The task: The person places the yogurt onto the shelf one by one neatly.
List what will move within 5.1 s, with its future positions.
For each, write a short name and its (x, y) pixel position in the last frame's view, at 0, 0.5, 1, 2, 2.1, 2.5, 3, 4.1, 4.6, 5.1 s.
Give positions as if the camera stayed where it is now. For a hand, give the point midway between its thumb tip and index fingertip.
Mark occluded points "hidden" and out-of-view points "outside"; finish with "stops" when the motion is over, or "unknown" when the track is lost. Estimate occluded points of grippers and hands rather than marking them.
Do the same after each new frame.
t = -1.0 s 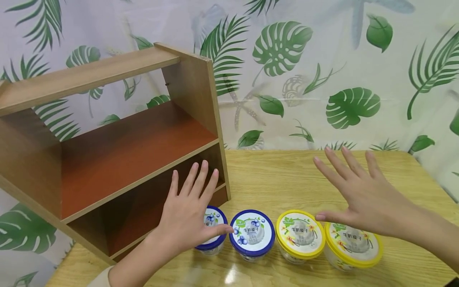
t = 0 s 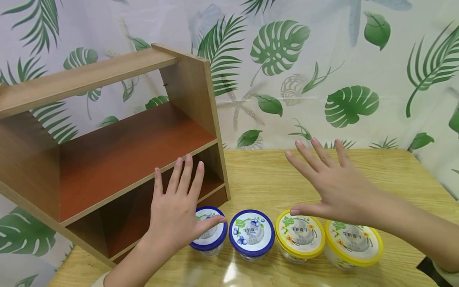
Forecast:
left hand: (223, 186) (214, 183) (207, 181) (187, 180) (184, 180) (177, 179) (169, 175) (153, 171) (148, 172) (144, 175)

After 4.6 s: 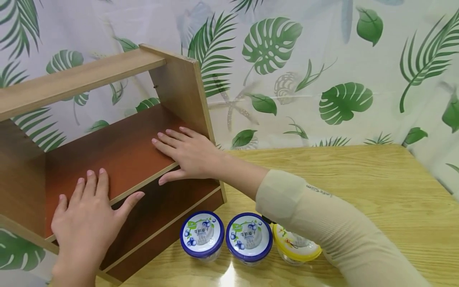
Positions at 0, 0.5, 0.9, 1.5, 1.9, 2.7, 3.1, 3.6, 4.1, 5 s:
wooden shelf with red-brown boards: (115, 163) (115, 163) (115, 163) (115, 163) (117, 162) (118, 161) (122, 159) (131, 155) (138, 152) (153, 147)
left hand: (139, 179) (136, 182) (134, 182) (134, 181) (132, 182) (133, 181) (136, 179) (142, 176) (146, 173) (157, 167)

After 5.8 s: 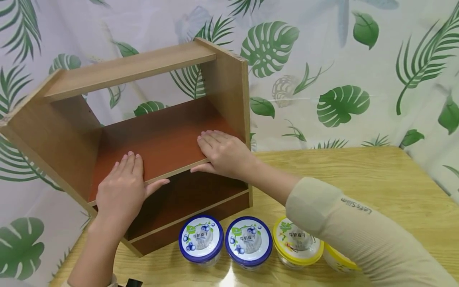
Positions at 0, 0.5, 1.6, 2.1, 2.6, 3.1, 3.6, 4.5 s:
wooden shelf with red-brown boards: (163, 146) (169, 144) (180, 143) (185, 141) (190, 140) (194, 138) (198, 137) (206, 136)
left hand: (166, 166) (171, 163) (179, 162) (183, 160) (187, 159) (191, 157) (193, 157) (200, 156)
right hand: (206, 155) (210, 153) (219, 153) (224, 152) unknown

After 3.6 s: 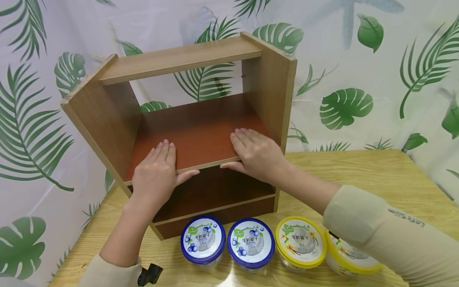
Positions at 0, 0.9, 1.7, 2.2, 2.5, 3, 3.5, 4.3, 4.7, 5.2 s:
wooden shelf with red-brown boards: (202, 137) (209, 136) (214, 134) (218, 133) (221, 133) (224, 132) (228, 131) (237, 130) (241, 129) (246, 129)
left hand: (196, 156) (202, 156) (207, 155) unknown

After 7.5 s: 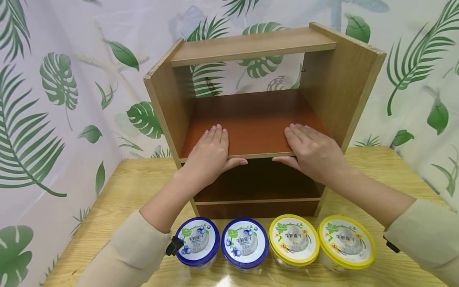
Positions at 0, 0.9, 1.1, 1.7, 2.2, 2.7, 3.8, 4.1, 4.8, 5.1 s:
left hand: (242, 146) (246, 145) (246, 145) (247, 145) (247, 145) (258, 153) (257, 178) (251, 185) (238, 205) (233, 212)
right hand: (283, 144) (288, 144) (287, 144) (298, 144) (312, 145) (335, 142) (358, 128) (356, 125) (353, 117) (351, 116)

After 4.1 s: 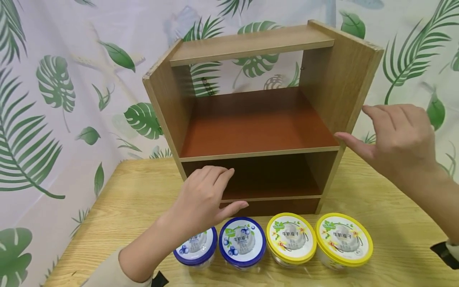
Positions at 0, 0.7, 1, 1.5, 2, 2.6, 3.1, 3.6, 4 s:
left hand: (247, 184) (235, 204) (230, 211) (222, 224) (211, 242) (206, 252) (205, 254) (205, 254) (204, 250)
right hand: (350, 123) (347, 114) (345, 113) (348, 112) stops

